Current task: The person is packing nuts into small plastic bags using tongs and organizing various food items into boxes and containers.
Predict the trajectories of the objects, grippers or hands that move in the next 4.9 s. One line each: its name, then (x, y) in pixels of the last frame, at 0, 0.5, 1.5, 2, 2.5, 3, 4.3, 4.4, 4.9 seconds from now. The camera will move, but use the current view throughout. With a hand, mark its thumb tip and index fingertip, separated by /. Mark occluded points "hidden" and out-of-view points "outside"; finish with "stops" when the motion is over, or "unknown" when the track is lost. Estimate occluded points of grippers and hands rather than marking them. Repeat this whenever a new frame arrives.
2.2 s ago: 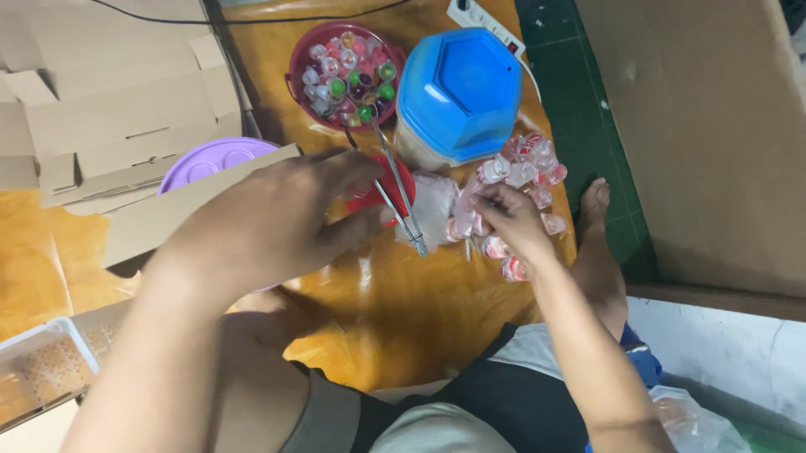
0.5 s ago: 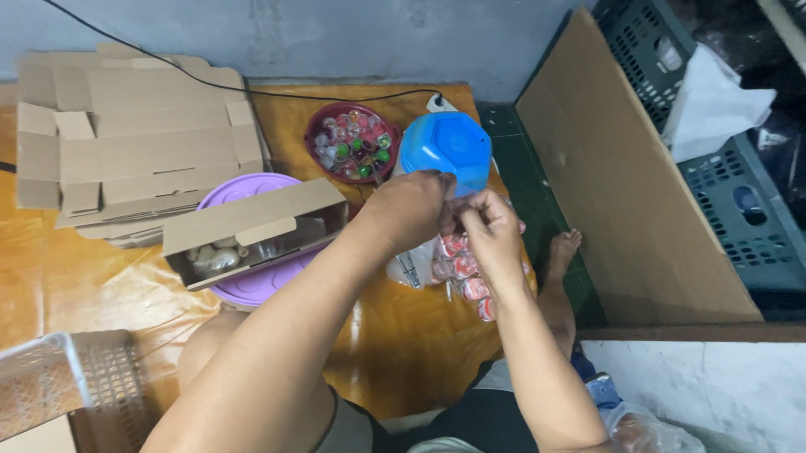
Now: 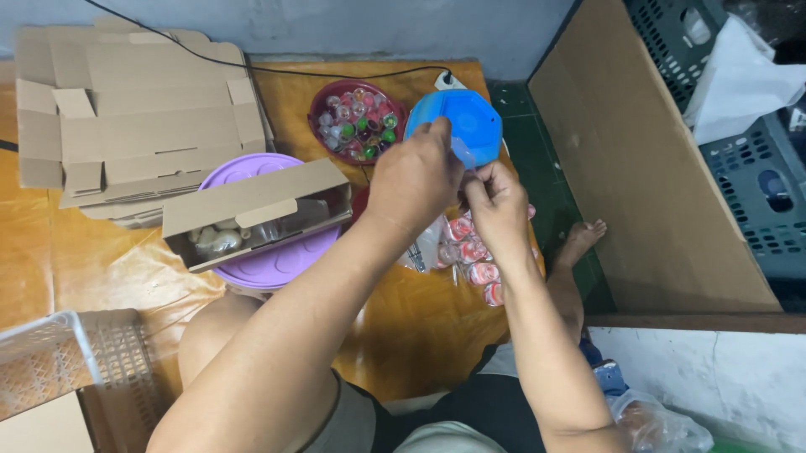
small clear plastic bag: (462, 157) (443, 173) (389, 157) (381, 160) (380, 147) (369, 147) stops
metal tongs: (414, 254) (414, 254) (390, 208) (389, 195) (392, 181) (521, 119) (378, 273) (376, 268) (398, 252)
round red lid: (360, 204) (360, 204) (360, 204) (360, 204) (360, 204) (463, 140) (382, 281) stops
left hand: (450, 158)/(444, 145) (419, 163)/(429, 137) (370, 126)/(368, 118) (356, 127)/(356, 135) (353, 119)/(358, 124) (347, 120)/(348, 125) (347, 116)/(351, 111) (347, 115)/(351, 111) (349, 121)/(347, 118)
right hand: (469, 181)/(463, 190) (456, 187)/(452, 179) (397, 238)/(410, 238) (401, 239)/(411, 244) (400, 233)/(408, 240) (484, 171)/(483, 175) (408, 304)/(417, 297) (402, 298)/(412, 293) (404, 298)/(409, 300)

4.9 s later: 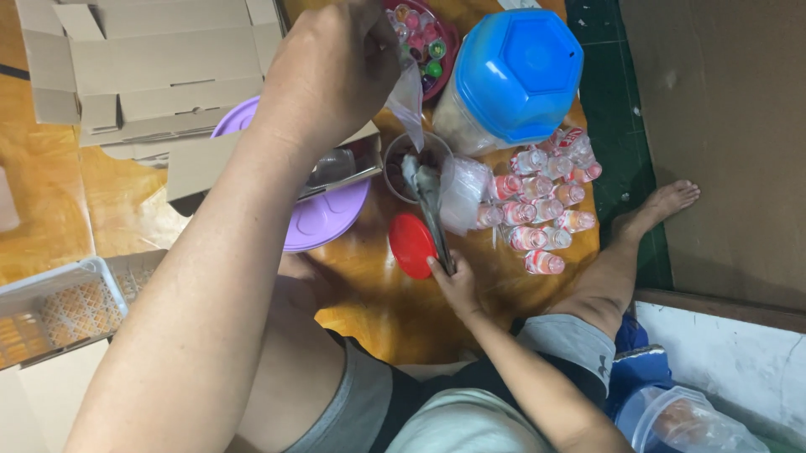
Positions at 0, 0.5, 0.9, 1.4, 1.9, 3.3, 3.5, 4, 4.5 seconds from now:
small clear plastic bag: (407, 98) (404, 107) (418, 105) (445, 104) (448, 112) (407, 214) (418, 212) (452, 216) (452, 216)
metal tongs: (429, 211) (388, 166) (448, 158) (459, 191) (460, 175) (467, 174) (469, 175) (476, 175) (466, 174)
round red lid: (412, 244) (373, 202) stops
left hand: (381, 56)/(379, 51) (378, 60)/(376, 57) (388, 56)/(384, 57) (421, 50)/(419, 39) (428, 59)/(424, 59) (404, 211)/(402, 212) (420, 212)/(416, 211) (450, 223)/(446, 222) (456, 220)/(453, 219)
right hand: (432, 263)/(437, 265) (382, 214)/(386, 215) (464, 214)/(453, 216) (477, 223)/(495, 201) (479, 196)/(495, 183) (493, 201)/(502, 188) (496, 201)/(505, 190) (504, 195)/(510, 172) (495, 197)/(503, 176)

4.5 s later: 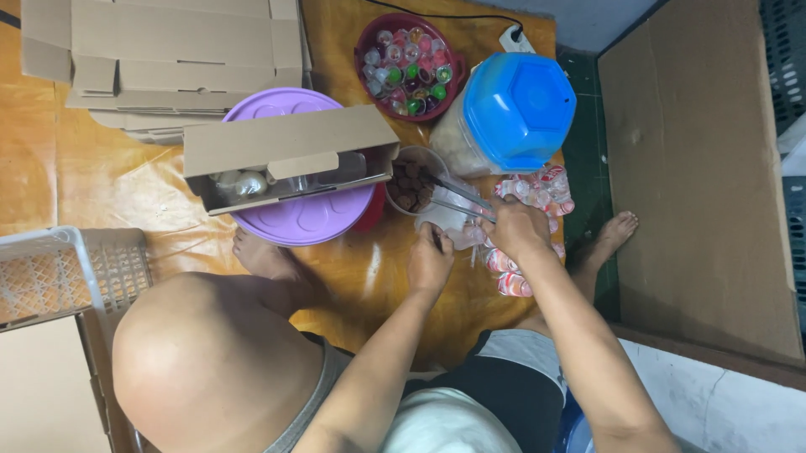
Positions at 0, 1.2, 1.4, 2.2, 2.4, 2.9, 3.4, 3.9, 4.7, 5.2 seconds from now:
small clear plastic bag: (441, 234) (420, 224) (411, 218) (413, 202) (417, 203) (414, 204) (414, 211) stops
metal tongs: (458, 196) (462, 198) (460, 195) (518, 213) (514, 232) (496, 232) (509, 210) (453, 196) (453, 195) (476, 201)
left hand: (444, 238)/(440, 237) (424, 223)/(419, 223) (412, 216)/(409, 216) (408, 199)/(404, 200) (407, 200)/(403, 201) (409, 199)/(405, 202) (408, 208)/(404, 210) stops
right hand: (484, 222)/(492, 203) (489, 224)/(500, 206) (486, 223)/(495, 206) (561, 258)/(564, 235) (563, 270)/(563, 251) (544, 269)/(546, 251) (539, 254)/(548, 230) (477, 225)/(488, 207) (475, 221)/(486, 207) (507, 236)/(512, 216)

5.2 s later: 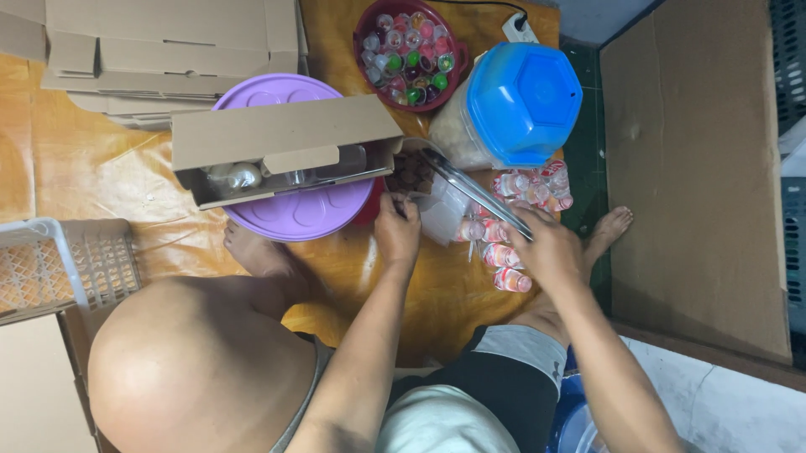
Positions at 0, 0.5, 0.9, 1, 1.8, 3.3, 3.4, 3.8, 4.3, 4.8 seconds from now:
small clear plastic bag: (411, 204) (414, 206) (414, 205) (414, 206) (448, 224) (420, 215) (420, 215) (419, 214) (416, 209) (415, 197)
metal tongs: (476, 193) (509, 241) (508, 242) (507, 242) (462, 198) (462, 188) (462, 187) (465, 181) (456, 178) (507, 192)
left hand: (409, 203)/(404, 204) (409, 202)/(405, 201) (408, 201)/(405, 200) (409, 201)/(405, 200) (448, 226)/(443, 221) (423, 212)/(418, 212) (423, 212)/(418, 212) (423, 212)/(419, 212) (420, 208)/(416, 207) (409, 196)/(406, 197)
right hand: (507, 229)/(512, 209) (546, 269)/(546, 252) (539, 269)/(543, 250) (538, 267)/(542, 249) (488, 225)/(493, 204) (484, 221)/(493, 205) (484, 222)/(494, 204) (484, 209)/(497, 195) (486, 200)/(493, 187) (539, 227)/(540, 210)

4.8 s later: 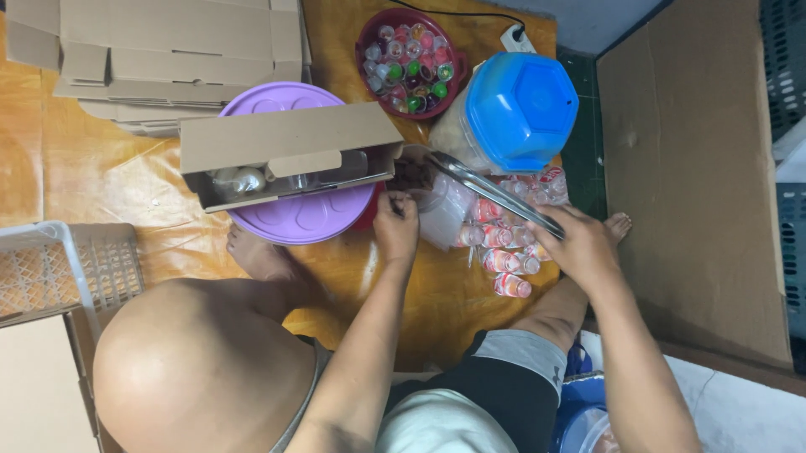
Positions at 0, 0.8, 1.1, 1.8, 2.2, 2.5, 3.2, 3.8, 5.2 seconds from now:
small clear plastic bag: (413, 201) (415, 202) (418, 197) (515, 116) (538, 104) (517, 83) (506, 18) outside (511, 36)
metal tongs: (495, 194) (532, 255) (570, 247) (475, 302) (432, 292) (483, 288) (577, 97) (605, 77) (605, 77)
round red lid: (368, 210) (368, 210) (368, 210) (368, 210) (368, 210) (368, 210) (368, 210) (362, 203) (416, 178)
left hand: (407, 201)/(404, 201) (409, 197)/(407, 197) (412, 195)/(410, 196) (488, 99)/(481, 94) (500, 51)/(498, 51) (470, 26)/(463, 34) outside outside outside
right hand: (535, 230)/(536, 214) (543, 269)/(544, 252) (547, 267)/(556, 244) (460, 306)/(465, 290) (428, 302)/(436, 289) (471, 314)/(479, 298) (538, 154)/(557, 148) (363, 226)/(375, 218) (436, 192)/(455, 183)

